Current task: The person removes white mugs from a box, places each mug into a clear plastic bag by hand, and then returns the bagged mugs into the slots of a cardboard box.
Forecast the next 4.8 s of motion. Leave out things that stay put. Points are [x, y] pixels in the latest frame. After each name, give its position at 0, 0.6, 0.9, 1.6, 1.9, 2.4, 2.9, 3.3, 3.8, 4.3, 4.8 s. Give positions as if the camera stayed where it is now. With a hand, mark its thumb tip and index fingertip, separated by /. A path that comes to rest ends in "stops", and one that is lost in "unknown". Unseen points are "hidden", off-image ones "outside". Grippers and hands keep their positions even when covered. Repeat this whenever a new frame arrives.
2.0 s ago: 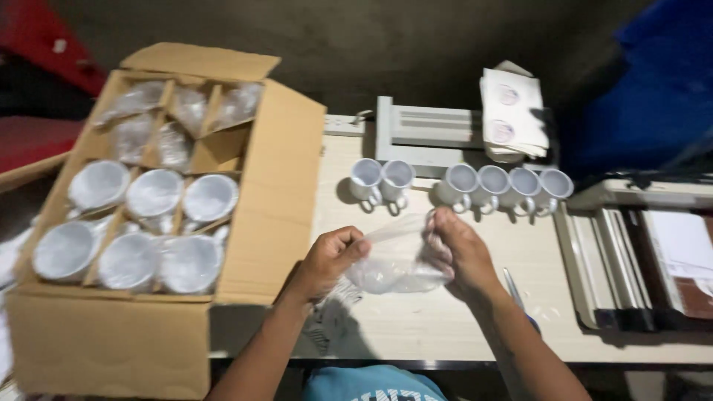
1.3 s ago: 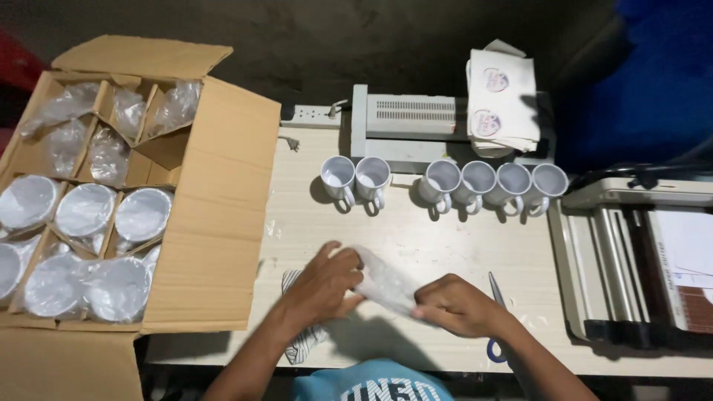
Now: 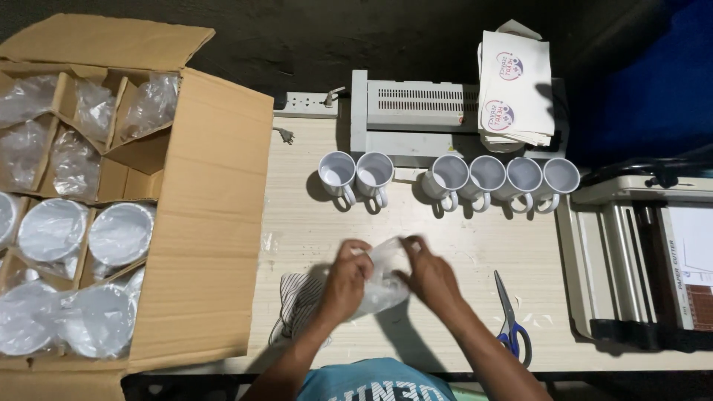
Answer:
white mug: [338, 176] [338, 176] [338, 176] [329, 170] [362, 198] [385, 261] [403, 245] [409, 243] [419, 238] [414, 256] [409, 274]
clear plastic bag: [382, 278] [373, 264] [375, 265] [362, 264] [366, 272] [366, 261] [415, 267] [427, 250] [431, 248] [428, 274] [426, 295]
left hand: [358, 270]/[364, 276] [336, 264]/[348, 241] [337, 274]/[349, 246] [329, 274]/[330, 250] [333, 278]/[333, 258] [382, 287]/[395, 251] [425, 336]/[451, 330] [449, 319]/[477, 297] [411, 302]/[412, 275] [420, 320]/[422, 313] [399, 260]/[404, 237]
right hand: [397, 272]/[397, 249] [399, 275]/[392, 245] [405, 283]/[403, 232] [325, 189]/[329, 184] [362, 220]/[361, 203] [389, 291]/[385, 290] [431, 256]/[413, 251] [416, 273]/[402, 260] [434, 254]/[424, 241] [421, 265]/[417, 265] [410, 292]/[406, 289]

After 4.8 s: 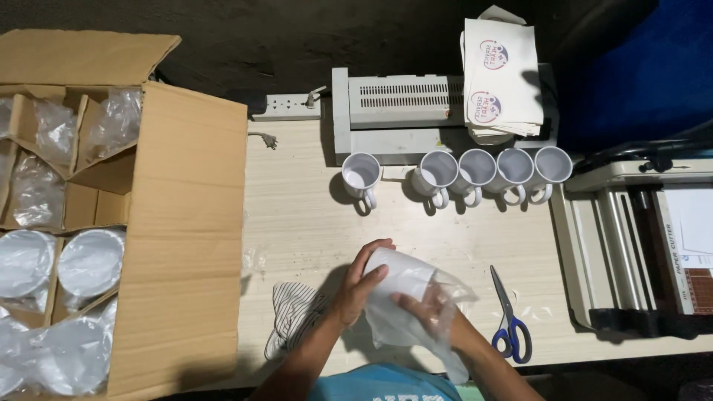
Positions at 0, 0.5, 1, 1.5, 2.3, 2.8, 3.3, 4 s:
white mug: [396, 283] [382, 295] [383, 287] [393, 290] [369, 293] [229, 315] [48, 165] [69, 166]
clear plastic bag: [414, 303] [393, 319] [385, 301] [391, 298] [369, 309] [237, 311] [54, 159] [76, 166]
clear plastic bag: [37, 192] [37, 192] [37, 192] [37, 192] [37, 192] [37, 192] [7, 181] [51, 151]
left hand: [384, 270]/[390, 245] [347, 264]/[376, 261] [355, 271]/[390, 273] [363, 263]/[402, 272] [336, 288]/[350, 259] [227, 386]/[141, 327] outside [49, 189]/[52, 185]
right hand: [397, 302]/[395, 297] [398, 283]/[408, 246] [390, 330]/[400, 240] [417, 248]/[408, 250] [387, 342]/[389, 305] [236, 358]/[255, 238] [58, 213]/outside [33, 189]/outside

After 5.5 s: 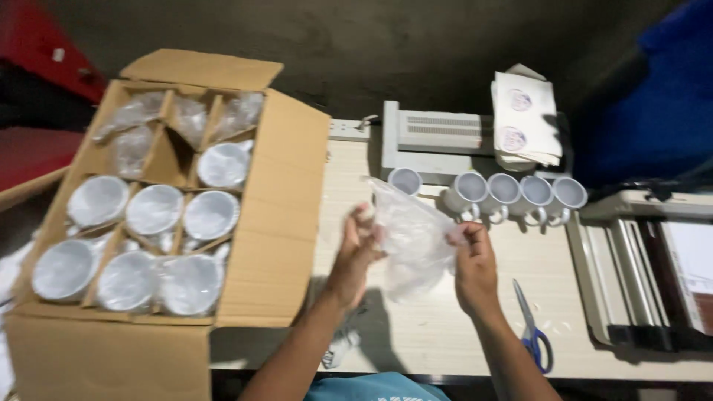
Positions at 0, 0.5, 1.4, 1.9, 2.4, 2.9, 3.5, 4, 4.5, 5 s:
white mug: [404, 183] [404, 183] [404, 183] [404, 183] [406, 185] [418, 231] [427, 245] [435, 244] [445, 254] [432, 257]
clear plastic bag: [412, 237] [448, 242] [417, 246] [412, 250] [409, 246] [407, 271] [432, 242] [438, 245] [452, 273] [441, 258]
left hand: [370, 221]/[370, 211] [403, 224]/[406, 227] [387, 235]/[390, 222] [382, 255]/[393, 229] [388, 263]/[388, 227] [394, 263]/[390, 238] [473, 284]/[489, 261] [481, 285]/[485, 276] [431, 222]/[433, 222] [415, 228]/[417, 230]
right hand: [455, 238]/[454, 232] [489, 244]/[505, 217] [462, 260]/[449, 242] [443, 236]/[443, 228] [395, 200]/[401, 195] [423, 253]/[420, 248] [448, 262]/[433, 260] [451, 263]/[444, 255] [443, 276]/[443, 264] [454, 267]/[445, 250]

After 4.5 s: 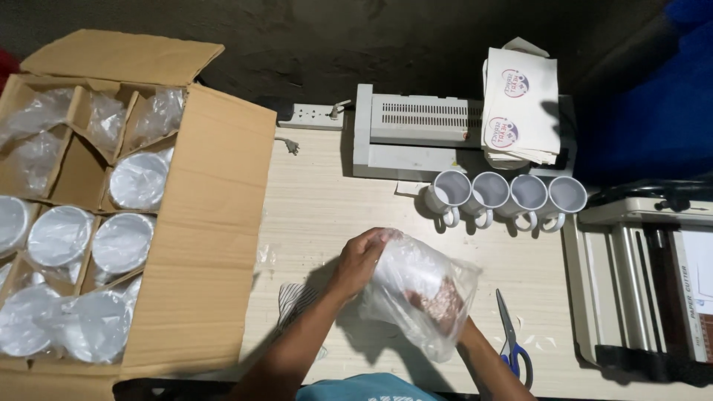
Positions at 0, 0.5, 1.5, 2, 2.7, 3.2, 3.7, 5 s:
white mug: [408, 273] [392, 277] [382, 279] [397, 294] [390, 288] [391, 287] [388, 301] [89, 123]
clear plastic bag: [419, 290] [403, 277] [387, 275] [395, 293] [387, 299] [388, 296] [388, 298] [93, 124]
left hand: [389, 239]/[396, 236] [370, 246]/[382, 240] [354, 254]/[386, 258] [366, 260]/[402, 266] [362, 256]/[393, 262] [358, 262]/[385, 261] [380, 327]/[357, 271] [40, 168]/[16, 145]
right hand: [406, 295]/[411, 278] [403, 302]/[400, 276] [440, 308]/[440, 295] [407, 257]/[404, 257] [382, 325]/[393, 291] [400, 325]/[403, 299] [429, 300]/[417, 253] [28, 107]/[50, 72]

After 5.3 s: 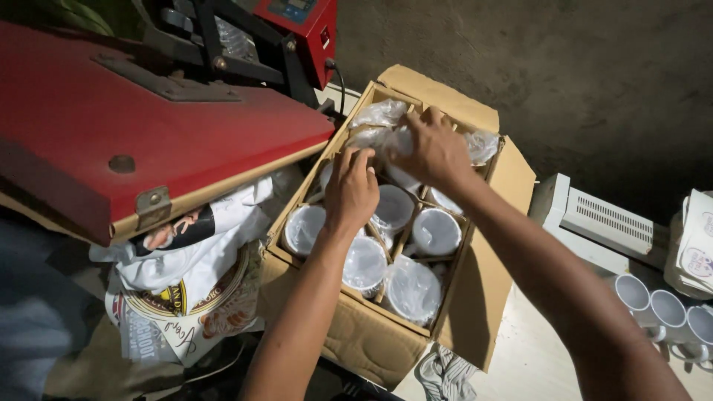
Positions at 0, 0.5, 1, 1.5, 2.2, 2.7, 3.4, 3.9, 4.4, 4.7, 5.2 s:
white mug: [403, 158] [396, 171] [398, 178] [401, 186] stops
white mug: [629, 294] [629, 294] [629, 294] [629, 294] [629, 294] [629, 294] [613, 305] [664, 347] [600, 353] [647, 373] [667, 371]
clear plastic bag: [401, 154] [396, 171] [399, 178] [402, 186] stops
clear plastic bag: [365, 139] [362, 144] [436, 183] [544, 299] [596, 378] [573, 375] [579, 357] [572, 359] [600, 342] [650, 337] [657, 334]
left hand: [370, 170]/[370, 154] [370, 171]/[369, 152] [411, 193]/[409, 170] [516, 263]/[514, 256] [573, 344]/[584, 350] [542, 357]/[573, 340] [543, 360]/[558, 327] [547, 368]/[550, 328] outside/[644, 392] [619, 387]/[665, 370] [625, 374]/[630, 347]
right hand: [385, 156]/[404, 122] [374, 154]/[384, 149] [471, 200]/[481, 184] [632, 288]/[637, 278] outside/[638, 375] outside/[598, 389] [584, 308]/[597, 309] [665, 374]/[658, 357] [597, 381]/[584, 364] [648, 393]/[633, 360] [673, 391]/[649, 358]

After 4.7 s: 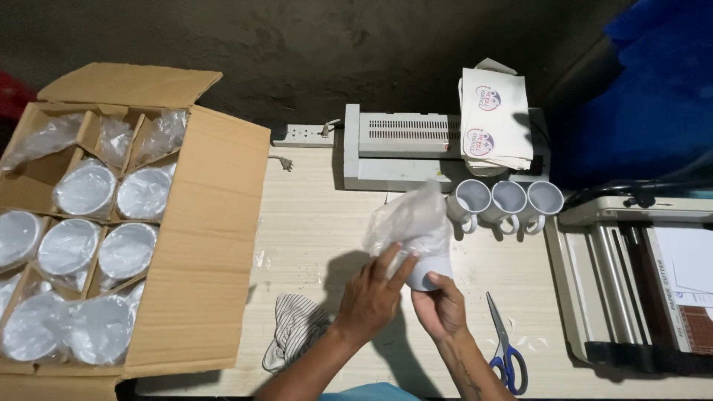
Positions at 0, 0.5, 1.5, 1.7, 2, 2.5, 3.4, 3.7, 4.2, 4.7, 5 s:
white mug: [426, 258] [429, 251] [427, 275] [416, 277] [405, 272] [406, 276] [368, 271] [387, 275] [388, 287] [390, 290] [395, 293]
clear plastic bag: [410, 226] [408, 222] [372, 240] [357, 255] [399, 266] [414, 292] [386, 290] [398, 300] [398, 300] [399, 309] [407, 307]
left hand: [396, 284]/[415, 254] [388, 272]/[377, 247] [428, 279]/[430, 267] [431, 275]/[427, 264] [463, 337]/[470, 322] [387, 250]/[389, 242] [353, 250]/[389, 253] [361, 256]/[397, 260] [359, 266]/[392, 266] [354, 266]/[380, 250] [367, 274]/[385, 259]
right hand: [432, 275]/[427, 248] [438, 267]/[430, 242] [415, 298]/[413, 284] [405, 310]/[403, 290] [410, 321]/[415, 284] [419, 311]/[410, 293] [477, 283]/[476, 269] [400, 323]/[412, 246] [461, 255]/[451, 258] [421, 328]/[410, 316] [404, 320]/[407, 302]

